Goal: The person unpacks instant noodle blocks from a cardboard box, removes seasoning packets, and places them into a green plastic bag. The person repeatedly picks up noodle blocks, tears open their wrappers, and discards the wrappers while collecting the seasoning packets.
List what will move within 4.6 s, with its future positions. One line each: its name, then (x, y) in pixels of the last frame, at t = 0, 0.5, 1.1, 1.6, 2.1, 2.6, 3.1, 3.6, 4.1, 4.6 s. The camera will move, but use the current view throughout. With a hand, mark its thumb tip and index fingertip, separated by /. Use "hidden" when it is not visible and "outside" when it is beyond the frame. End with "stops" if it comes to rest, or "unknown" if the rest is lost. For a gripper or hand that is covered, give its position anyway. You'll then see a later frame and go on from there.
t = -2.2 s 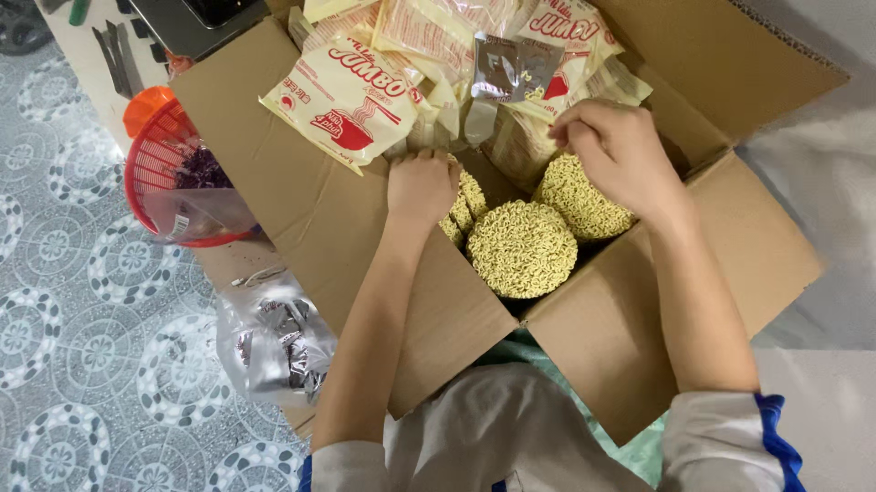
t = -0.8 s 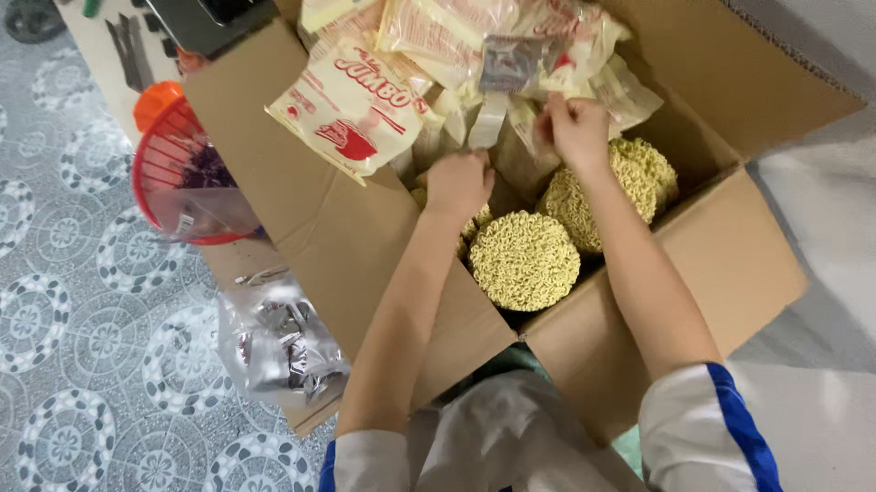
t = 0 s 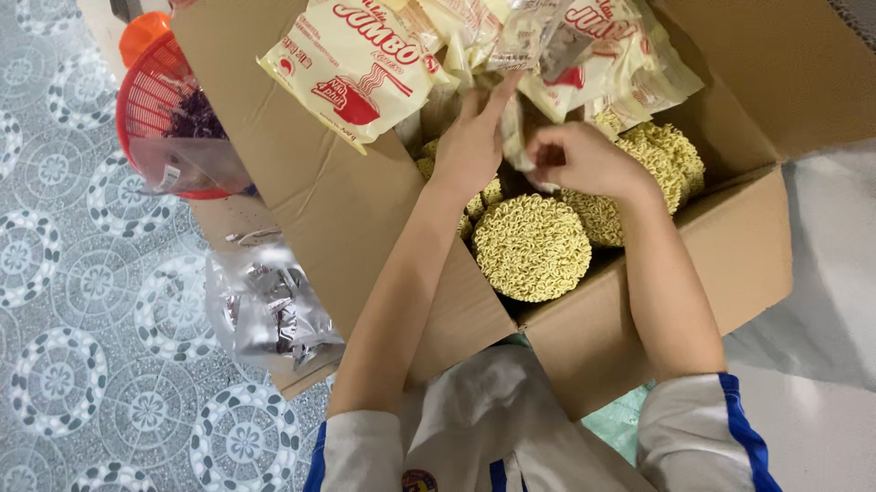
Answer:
yellow noodle wrapper: (520, 137) (525, 141) (531, 158) (529, 154) (531, 159) (526, 158) (523, 167) (529, 165) (497, 119) (482, 115)
left hand: (493, 139)/(514, 78) (494, 119)/(505, 83) (527, 140)/(521, 131) (513, 135)/(515, 132) (516, 140)/(516, 138) (513, 130)/(510, 130) (513, 142)/(514, 140) (521, 147)/(520, 139) (423, 87)/(423, 82) (409, 80)/(409, 78)
right hand: (534, 177)/(533, 162) (545, 159)/(540, 151) (546, 154)/(545, 141) (537, 135)/(531, 140) (526, 119)/(516, 130) (532, 119)/(532, 123) (527, 147)/(535, 145) (530, 124)/(525, 143) (594, 106)/(590, 108) (687, 98)/(689, 102)

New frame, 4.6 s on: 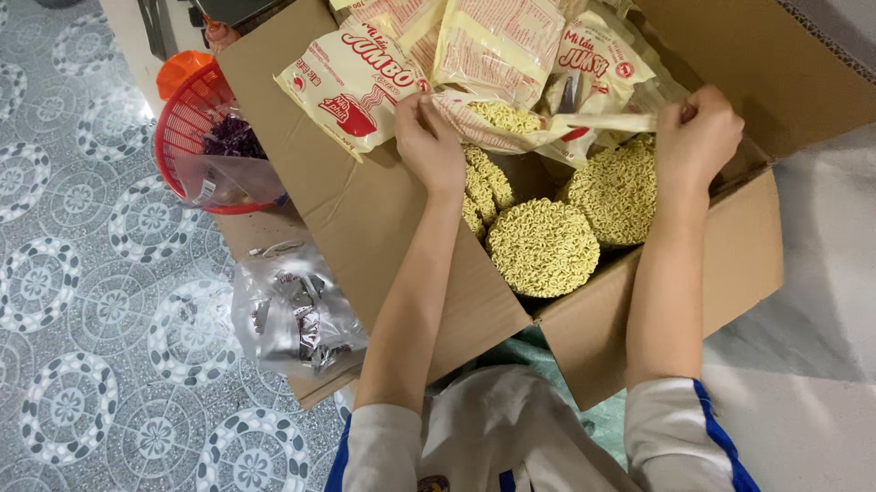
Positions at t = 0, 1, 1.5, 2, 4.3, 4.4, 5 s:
yellow noodle wrapper: (495, 126) (491, 129) (495, 126) (507, 100) hidden hidden hidden
round noodle block: (505, 119) (506, 126) (510, 119) (550, 73) (631, 28) (627, 29) (648, 34)
row of round noodle blocks: (482, 189) (482, 189) (482, 189) (482, 189) (482, 189) (482, 189) (500, 174)
left hand: (427, 99)/(426, 98) (446, 98)/(446, 97) (454, 96)/(451, 87) (469, 102)/(421, 76) unknown
right hand: (682, 111)/(685, 114) (525, 140)/(530, 125) (525, 135)/(530, 112) (584, 87)/(584, 79) (656, 63)/(680, 55) (653, 62)/(680, 54) (677, 74)/(705, 60)

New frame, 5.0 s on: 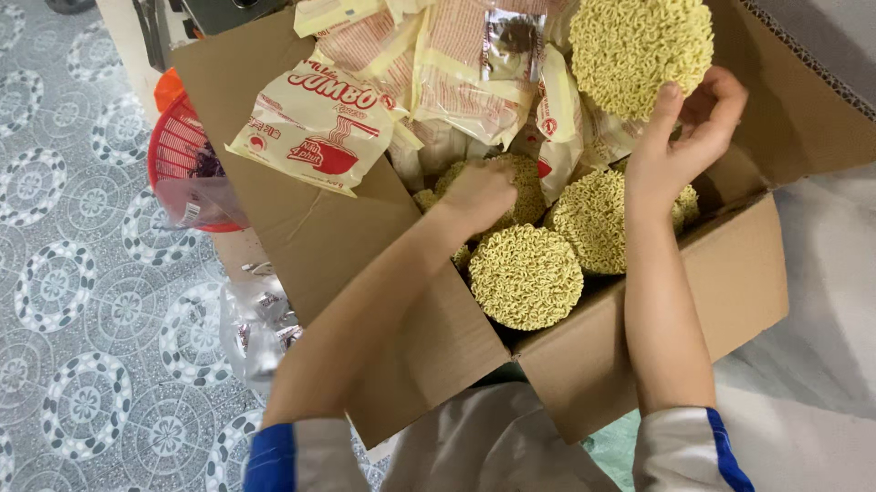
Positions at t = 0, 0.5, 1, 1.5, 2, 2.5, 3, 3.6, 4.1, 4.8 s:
round noodle block: (639, 49) (636, 40) (535, 101) (524, 151) (496, 183) (502, 182) (503, 189) stops
row of round noodle blocks: (482, 198) (471, 193) (469, 191) (479, 216) (470, 219) (470, 218) (472, 225) stops
yellow Jumbo noodle packet: (558, 123) (558, 123) (558, 123) (558, 123) (558, 123) (558, 123) (558, 123) (558, 123) (558, 123) (579, 77)
left hand: (490, 201)/(493, 199) (502, 214)/(539, 154) (510, 203)/(536, 165) (469, 202)/(498, 186) (500, 205)/(459, 158) (486, 219)/(469, 158) (502, 194)/(486, 141) (501, 200)/(477, 156) (505, 198)/(482, 150) (502, 199)/(483, 152)
right hand: (670, 91)/(700, 77) (682, 85)/(701, 68) (569, 119)/(593, 99) (540, 147)/(551, 125) (492, 181)/(516, 171) (497, 168)/(518, 195) (509, 207)/(525, 204) (526, 195)/(501, 169) (529, 176)/(516, 160) (565, 157)/(563, 124)

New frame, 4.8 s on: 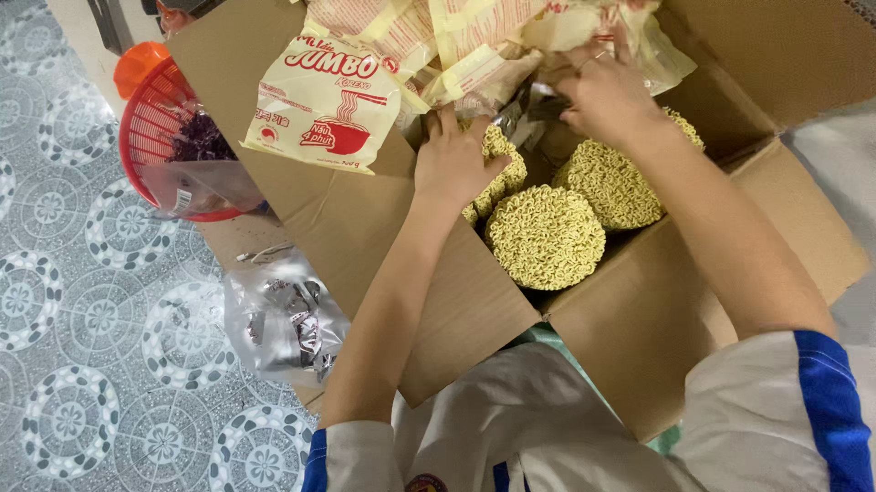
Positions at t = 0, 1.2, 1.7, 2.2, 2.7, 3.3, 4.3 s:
round noodle block: (504, 159) (526, 82) (526, 82) (526, 82) (526, 82) (526, 82) (540, 126)
row of round noodle blocks: (482, 191) hidden (463, 129) (463, 129) (480, 122) (496, 116) (491, 129)
silver seasoning packet: (534, 104) (359, 142) (274, 257) (294, 282) hidden hidden hidden
clear plastic bag of seasoning packets: (285, 321) (285, 321) (280, 288) (293, 286) (300, 298) stops
yellow Jumbo noodle packet: (582, 30) (599, 35) stops
left hand: (506, 162)/(483, 116) (358, 162)/(350, 151) (300, 293)/(259, 290) (247, 288)/(247, 289) (429, 231)/(380, 172) (538, 131)/(531, 97) (530, 132)/(502, 83)
right hand: (563, 117)/(560, 84) (387, 145)/(373, 116) (273, 231)/(264, 236) (279, 244)/(258, 241) (435, 132)/(462, 123) (559, 95)/(572, 75) (524, 103)/(544, 128)

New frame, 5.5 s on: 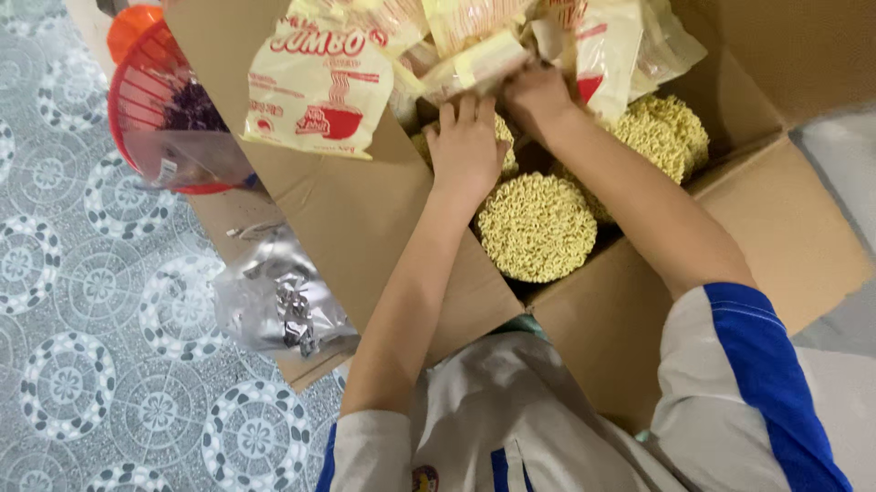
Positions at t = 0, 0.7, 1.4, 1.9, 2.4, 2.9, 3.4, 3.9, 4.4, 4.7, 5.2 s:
round noodle block: (502, 145) (507, 148) (503, 158) (502, 161) (502, 163) (506, 148) (452, 127) stops
row of round noodle blocks: (468, 148) (466, 149) (462, 155) (458, 156) (459, 153) (472, 159) (421, 156) stops
silver seasoning packet: hidden hidden hidden (504, 130) (495, 100) (529, 53) (350, 73) (241, 177) (271, 269) hidden hidden
silver seasoning packet: hidden hidden hidden hidden hidden (586, 63) (433, 65) (256, 179) (281, 268) hidden hidden
clear plastic bag of seasoning packets: (281, 301) (281, 301) (281, 301) (281, 301) (281, 301) (281, 301) (281, 301) (281, 301) (267, 286) (280, 275) (260, 307)
left hand: (503, 150)/(488, 98) (506, 142)/(498, 102) (500, 144)/(490, 118) (498, 146)/(489, 121) (495, 150)/(486, 124) (484, 109)/(475, 99) (349, 85)/(349, 72) (247, 195)/(251, 172) (271, 285)/(250, 272) (314, 271)/(300, 256) (277, 218)/(273, 210)
right hand: (512, 98)/(508, 92) (514, 111)/(505, 93) (488, 134)/(475, 109) (498, 146)/(477, 118) (499, 111)/(491, 86) (564, 42)/(563, 24) (417, 34)/(399, 15) (207, 129)/(193, 114) (200, 253)/(190, 230) (206, 247)/(200, 234) (352, 131)/(346, 131)

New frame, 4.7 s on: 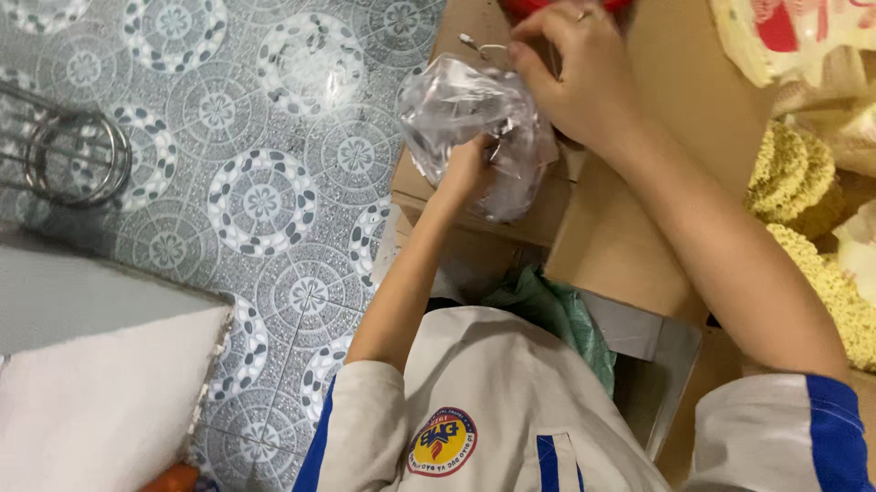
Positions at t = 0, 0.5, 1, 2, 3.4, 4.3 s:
round noodle block: (813, 169) (813, 169) (813, 169) (813, 169) hidden (771, 225)
row of round noodle blocks: (780, 167) (780, 167) (780, 167) (780, 167) (773, 185) (737, 222)
clear plastic bag of seasoning packets: (476, 134) (477, 147) (474, 143) (478, 138) (473, 156) (473, 156)
white cable: (483, 45) (483, 45) (483, 45) (503, 41) hidden (522, 80)
left hand: (494, 158)/(497, 136) (577, 93)/(583, 83) (481, 187)/(480, 144) (524, 41)/(527, 21) (785, 226)/(811, 213) (756, 208)/(783, 155)
right hand: (523, 54)/(524, 39) (792, 95)/(781, 88) (858, 136)/(832, 134) (534, 128)/(548, 91) (799, 236)/(814, 232) (781, 219)/(808, 206)

